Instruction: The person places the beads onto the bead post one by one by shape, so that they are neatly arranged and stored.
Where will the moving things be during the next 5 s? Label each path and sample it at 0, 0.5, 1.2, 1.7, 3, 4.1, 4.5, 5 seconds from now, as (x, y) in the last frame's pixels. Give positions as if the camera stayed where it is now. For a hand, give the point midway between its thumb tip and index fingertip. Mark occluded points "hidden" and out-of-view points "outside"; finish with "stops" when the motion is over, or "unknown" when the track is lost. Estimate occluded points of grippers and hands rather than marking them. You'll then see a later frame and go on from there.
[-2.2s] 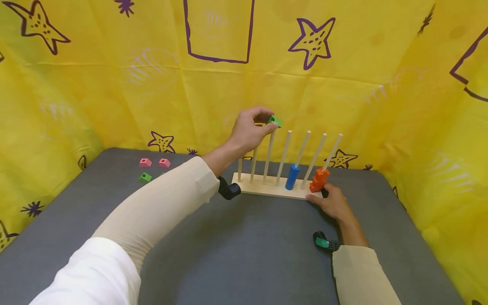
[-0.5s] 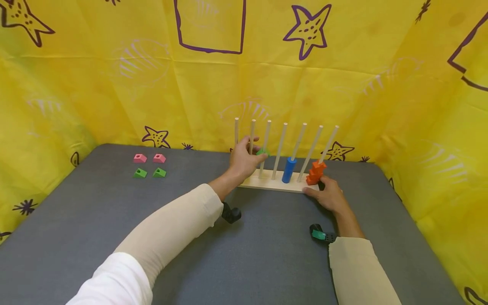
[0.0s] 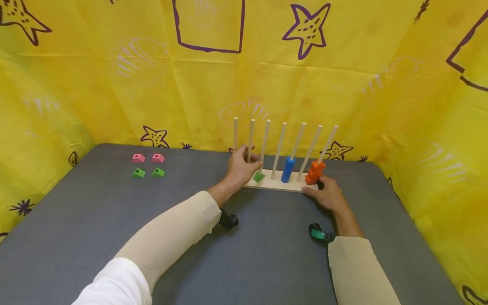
green triangular bead: (139, 172) (139, 172) (139, 172) (139, 172) (139, 172) (141, 167) (168, 161) (206, 142)
left hand: (257, 155) (249, 157) (212, 153) (172, 153) (127, 166) (135, 165) (160, 160) (202, 140)

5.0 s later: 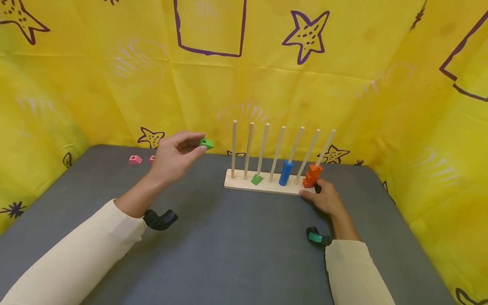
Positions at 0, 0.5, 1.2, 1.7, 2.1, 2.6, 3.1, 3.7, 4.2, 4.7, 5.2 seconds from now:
green triangular bead: (207, 144) (256, 118) (268, 123) (264, 137) (259, 154) (259, 168) (259, 176) stops
left hand: (201, 143) (252, 115) (267, 117) (261, 126) (258, 143) (255, 157) (249, 160) (220, 162) (178, 155) (155, 157) (145, 162)

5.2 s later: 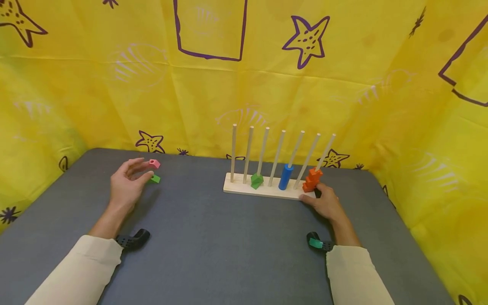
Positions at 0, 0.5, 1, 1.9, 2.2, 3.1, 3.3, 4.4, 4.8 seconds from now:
green triangular bead: (155, 179) (155, 179) (156, 183) (180, 158) (207, 140) (267, 122) (269, 125) (259, 157) (258, 174)
left hand: (144, 166) (148, 175) (150, 181) (174, 155) (201, 136) (266, 116) (268, 119) (258, 144) (257, 149)

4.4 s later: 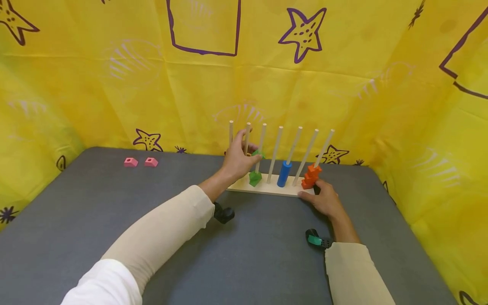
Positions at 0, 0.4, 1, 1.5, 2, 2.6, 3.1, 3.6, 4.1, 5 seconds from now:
green triangular bead: (257, 154) (256, 171) stops
pink trapezoid bead: (151, 162) (151, 162) (151, 162) (151, 162) (151, 162) (150, 162) (156, 164) (176, 143) (207, 120) (231, 127)
left hand: (255, 141) (254, 146) (232, 153) (177, 147) (143, 146) (141, 156) (150, 159) (172, 137) (203, 113) (228, 119)

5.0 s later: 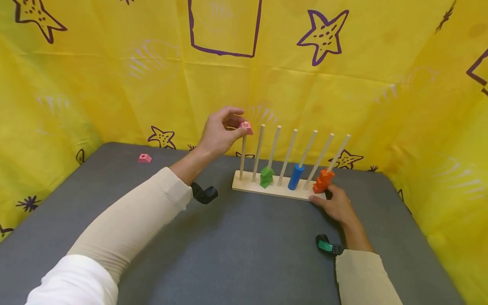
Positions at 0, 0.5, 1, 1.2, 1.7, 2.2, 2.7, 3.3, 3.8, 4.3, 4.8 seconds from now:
pink trapezoid bead: (246, 128) (244, 148) (243, 159) (243, 163) (241, 177) stops
pink trapezoid bead: (145, 158) (145, 158) (145, 158) (145, 158) (145, 158) (145, 158) (145, 158) (145, 158) (148, 161) (172, 144) (202, 131)
left hand: (243, 120) (241, 142) (240, 155) (240, 158) (236, 166) (211, 158) (167, 141) (140, 149) (144, 157) (171, 138) (200, 124)

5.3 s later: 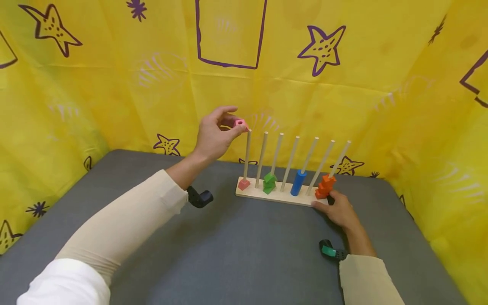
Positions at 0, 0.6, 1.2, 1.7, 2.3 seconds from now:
pink trapezoid bead: (241, 125) (250, 128) (247, 148) (245, 167) hidden
left hand: (238, 117) (249, 121) (246, 141) (244, 160) unknown

